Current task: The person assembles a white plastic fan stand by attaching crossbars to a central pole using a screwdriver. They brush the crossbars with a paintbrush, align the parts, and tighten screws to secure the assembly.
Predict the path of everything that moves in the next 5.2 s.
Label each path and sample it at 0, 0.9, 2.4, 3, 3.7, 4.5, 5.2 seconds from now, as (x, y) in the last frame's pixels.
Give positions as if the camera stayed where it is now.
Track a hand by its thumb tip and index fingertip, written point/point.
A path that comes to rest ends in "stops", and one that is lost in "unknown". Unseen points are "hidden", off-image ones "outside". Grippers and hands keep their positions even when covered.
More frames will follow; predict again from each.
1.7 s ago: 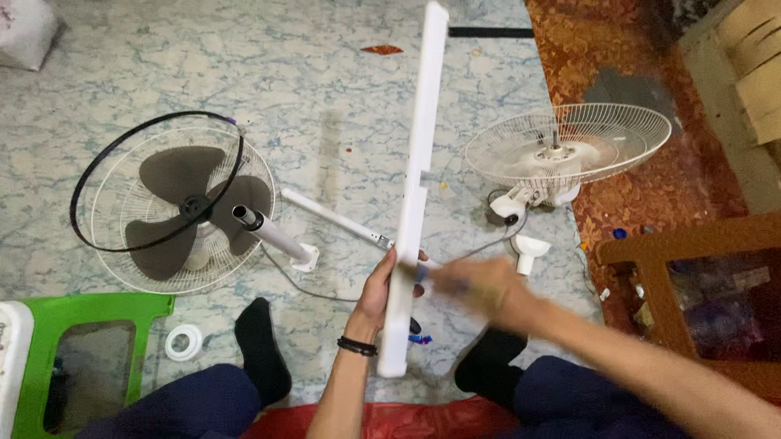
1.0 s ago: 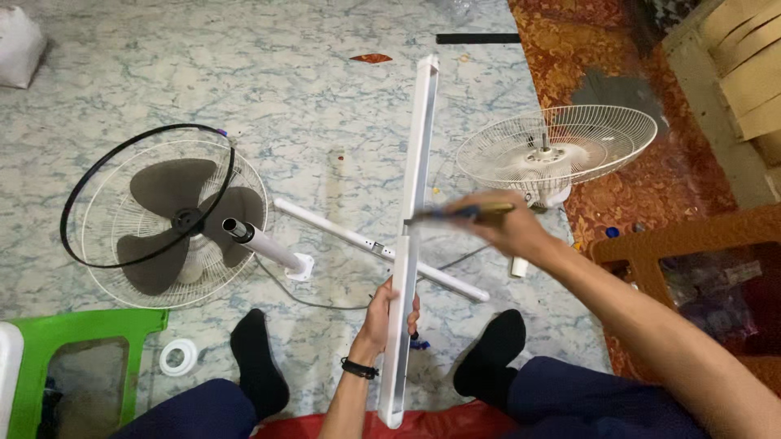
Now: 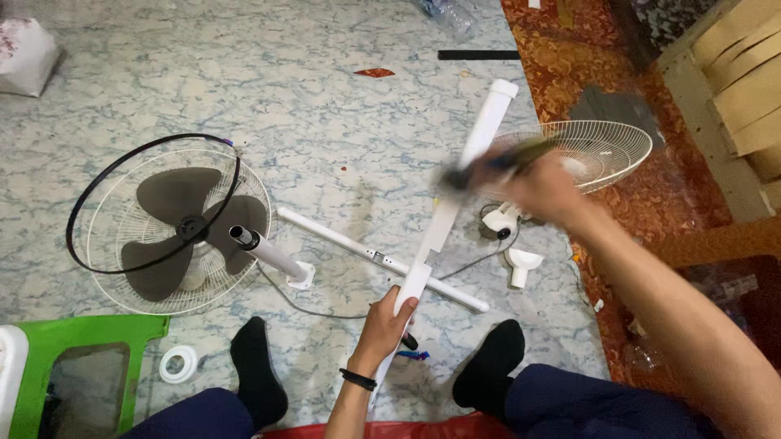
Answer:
white crossbar with underside notch: (427, 254) (374, 251) (366, 224) (365, 218) (370, 218) (363, 225) (363, 225)
white crossbar with top notch: (379, 257) (379, 257) (400, 240) (446, 189) (413, 187) (382, 185) (403, 181)
paintbrush with blue and yellow handle: (491, 166) (481, 208) (455, 278) (462, 256) (439, 258) (451, 232) (415, 213)
left hand: (416, 298)/(410, 307) (374, 287)/(361, 267) (364, 263)/(354, 249) (362, 260)/(353, 250) (368, 266)/(355, 250) (373, 234)/(390, 242) (347, 240)/(398, 244)
right hand: (477, 176)/(477, 170) (471, 212)/(474, 210) (439, 282)/(451, 282) (440, 254)/(451, 266) (413, 256)/(421, 267) (435, 222)/(440, 230) (409, 222)/(400, 213)

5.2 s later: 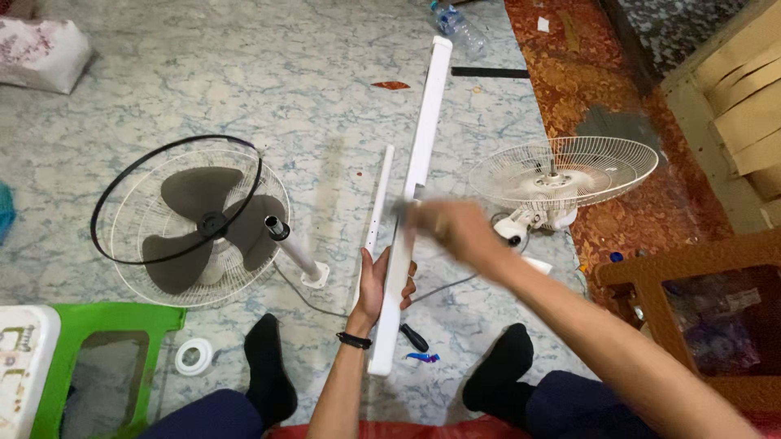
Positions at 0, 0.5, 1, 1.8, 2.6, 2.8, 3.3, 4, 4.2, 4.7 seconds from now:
white crossbar with top notch: (415, 191) (420, 196) (422, 205) (420, 227) (432, 232) (439, 236) (432, 253) (410, 286) (401, 283) (392, 278)
paintbrush with blue and yellow handle: (427, 221) (436, 222) (448, 242) (540, 80) (516, 190) (501, 199) (482, 222) (521, 117) (456, 257) (444, 267)
left hand: (359, 249)/(408, 253) (357, 260)/(411, 254) (409, 276)/(416, 260) (409, 294)/(411, 275) (417, 296)/(423, 288) (424, 301)/(431, 294) (434, 257)/(427, 233) (394, 243)/(427, 263) (382, 240)/(418, 255) (373, 238)/(410, 241)
right hand: (421, 229)/(413, 221) (438, 223)/(426, 222) (455, 244)/(443, 235) (523, 88)/(516, 82) (504, 159)/(497, 178) (483, 167)/(490, 167) (448, 203)/(456, 185) (506, 144)/(502, 136) (456, 267)/(449, 258) (446, 299)/(437, 287)

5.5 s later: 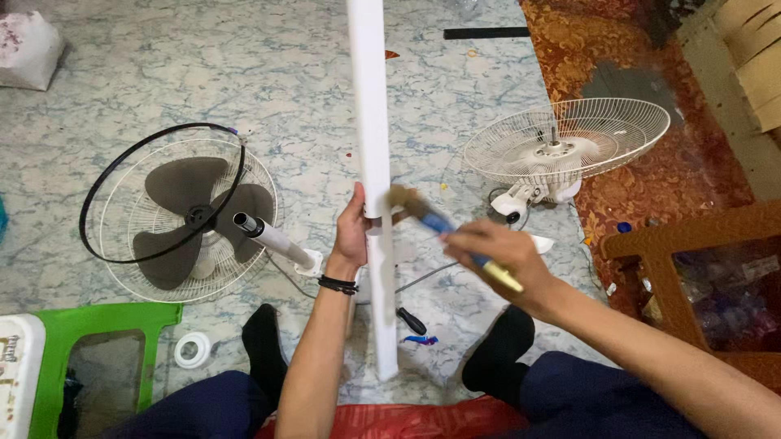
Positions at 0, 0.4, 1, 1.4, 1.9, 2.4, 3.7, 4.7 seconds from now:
white crossbar with underside notch: (361, 218) (361, 218) (361, 218) (361, 218) (361, 218) (361, 218) (368, 216) (396, 148)
white crossbar with top notch: (378, 224) (370, 214) (369, 202) (378, 227) (381, 250) (382, 249) (440, 221) (439, 167)
paintbrush with blue and yellow handle: (454, 237) (436, 348) (506, 195) (507, 252) (458, 277) (482, 285) stops
left hand: (352, 182)/(394, 192) (339, 175)/(382, 187) (343, 170)/(372, 172) (386, 216)/(376, 207) (387, 249)/(371, 225) (389, 251)/(376, 226) (369, 275)/(348, 258) (383, 236)/(371, 217)
right hand: (452, 268)/(441, 256) (442, 351)/(431, 347) (495, 211)/(491, 209) (471, 232)/(494, 250) (444, 261)/(455, 267) (477, 275)/(487, 281) (439, 247)/(434, 255) (454, 201)/(453, 200)

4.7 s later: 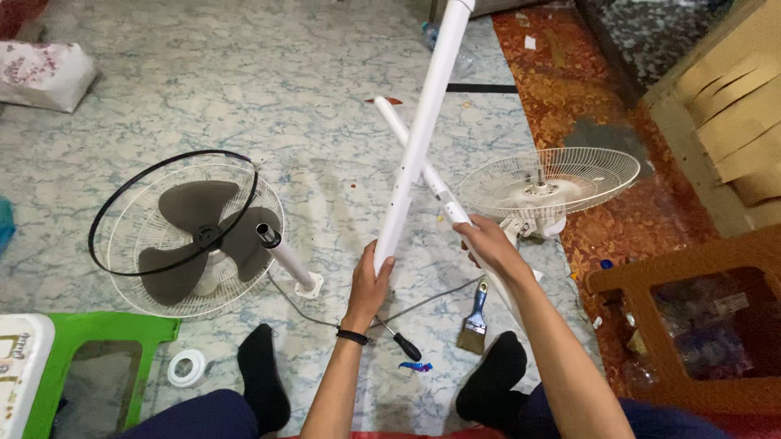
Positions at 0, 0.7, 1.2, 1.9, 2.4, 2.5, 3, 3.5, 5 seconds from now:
white crossbar with underside notch: (406, 178) (428, 200) (433, 203) (445, 211) (447, 215) (451, 217) (450, 215) (450, 215) (447, 221)
white crossbar with top notch: (445, 198) (431, 205) (434, 207) (444, 212) (446, 215) (446, 218) (447, 215) (448, 215) (447, 221)
left hand: (391, 258)/(380, 240) (393, 266)/(381, 244) (387, 268)/(378, 239) (387, 268)/(383, 236) (385, 269)/(382, 236) (386, 271)/(384, 238) (384, 272)/(383, 237) (384, 271)/(381, 239) (394, 275)/(382, 259)

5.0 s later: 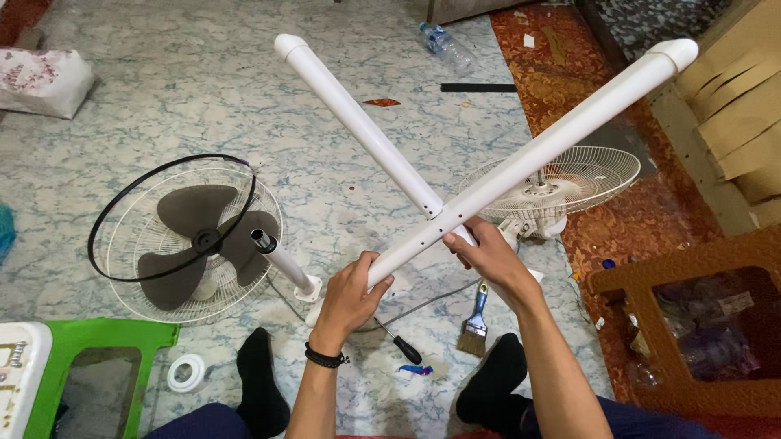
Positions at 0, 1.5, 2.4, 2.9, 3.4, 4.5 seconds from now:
white crossbar with underside notch: (444, 222) (441, 226) (406, 256) (408, 257) (412, 253) (413, 266)
white crossbar with top notch: (444, 222) (441, 226) (406, 256) (408, 257) (412, 253) (413, 266)
left hand: (391, 277)/(379, 261) (394, 285)/(377, 257) (406, 276)/(399, 257) (405, 275)/(399, 255) (407, 271)/(401, 250) (394, 292)/(387, 274)
right hand: (441, 236)/(443, 234) (441, 238)/(450, 254) (409, 271)/(409, 256) (413, 272)/(412, 261) (417, 265)/(416, 252) (417, 286)/(416, 277)

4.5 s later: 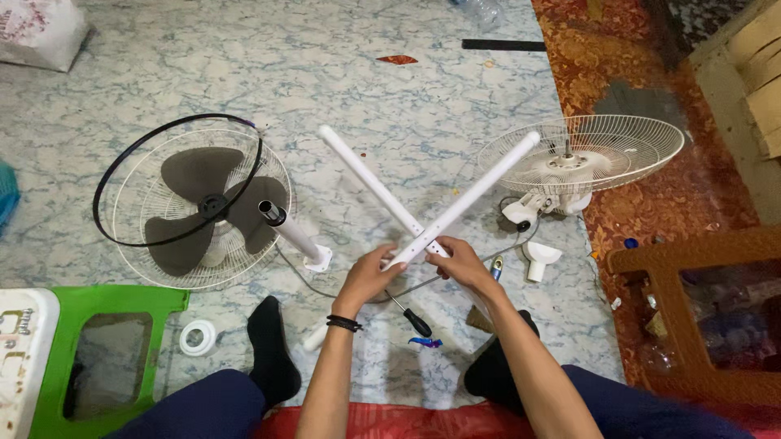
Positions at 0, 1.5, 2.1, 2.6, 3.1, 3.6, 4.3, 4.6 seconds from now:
white crossbar with underside notch: (425, 239) (374, 242) (375, 238) (376, 235) stops
white crossbar with top notch: (425, 239) (374, 242) (375, 238) (376, 235) stops
left hand: (404, 265)/(397, 246) (360, 277)/(357, 265) (365, 272)/(360, 261) (368, 281)/(356, 262) (359, 297)/(347, 279) (354, 301)/(347, 282) (357, 308)/(344, 283) (354, 313)/(340, 287)
right hand: (427, 259)/(427, 249) (395, 267)/(396, 256) (420, 272)/(423, 261) (429, 282)/(435, 261) (415, 305)/(421, 292) (416, 321)/(424, 308) (415, 325)/(425, 312) (414, 329)/(423, 314)

